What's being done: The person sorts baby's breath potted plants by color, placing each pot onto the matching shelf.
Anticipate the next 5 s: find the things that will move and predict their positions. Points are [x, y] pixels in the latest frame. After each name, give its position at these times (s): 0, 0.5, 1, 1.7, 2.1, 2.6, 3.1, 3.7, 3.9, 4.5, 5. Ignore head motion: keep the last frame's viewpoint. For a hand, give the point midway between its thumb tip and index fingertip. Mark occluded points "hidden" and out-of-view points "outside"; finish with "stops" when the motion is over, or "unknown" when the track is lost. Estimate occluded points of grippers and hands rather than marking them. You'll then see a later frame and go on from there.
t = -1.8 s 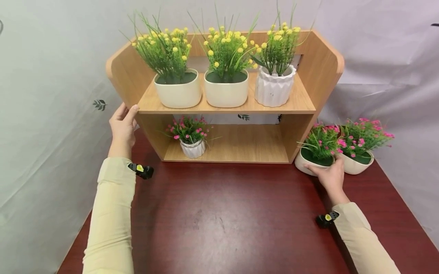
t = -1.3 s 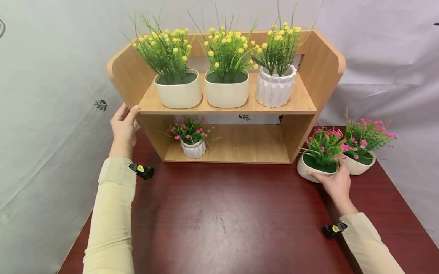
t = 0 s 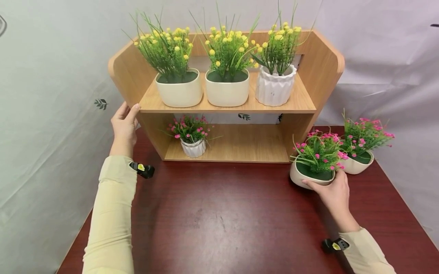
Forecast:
pink baby's breath in cream oval pot: [316, 164] [306, 163] [297, 162] [282, 161] [274, 159] [263, 156] [252, 152] [244, 148] [242, 147] [238, 143] [234, 141]
right hand: [319, 177] [310, 177] [301, 176] [285, 172] [276, 170] [265, 165] [254, 161] [246, 155] [246, 153] [244, 150] [240, 148]

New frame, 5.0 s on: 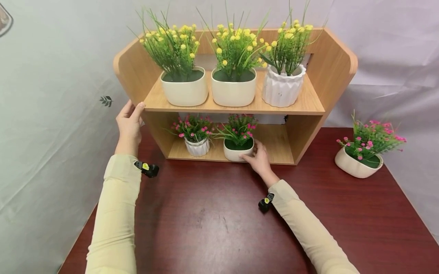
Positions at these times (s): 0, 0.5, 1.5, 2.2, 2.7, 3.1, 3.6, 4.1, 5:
right hand: [245, 148] [241, 147] [241, 149] [263, 152] [289, 152] [310, 150] [330, 154] [346, 162] [383, 165]

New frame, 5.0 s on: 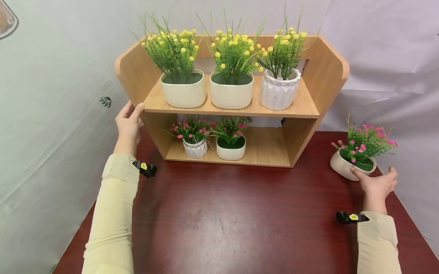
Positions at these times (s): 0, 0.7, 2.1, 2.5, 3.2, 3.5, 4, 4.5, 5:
pink baby's breath in cream oval pot: [358, 156] [358, 155] [347, 158] [341, 160] [331, 165] [325, 167] [313, 168] [302, 167] [295, 164]
right hand: [375, 168] [367, 169] [353, 171] [348, 172] [339, 178] [334, 181] [322, 182] [311, 180] [302, 176]

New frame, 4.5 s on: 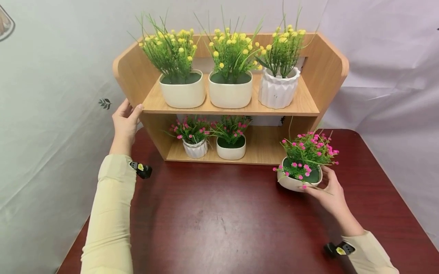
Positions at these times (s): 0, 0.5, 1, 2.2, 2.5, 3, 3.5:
pink baby's breath in cream oval pot: [303, 165] [296, 162] [285, 156] [269, 150] [268, 148] [268, 144] [267, 142]
right hand: [312, 179] [303, 175] [291, 169] [276, 160] [275, 157] [275, 155] [274, 153]

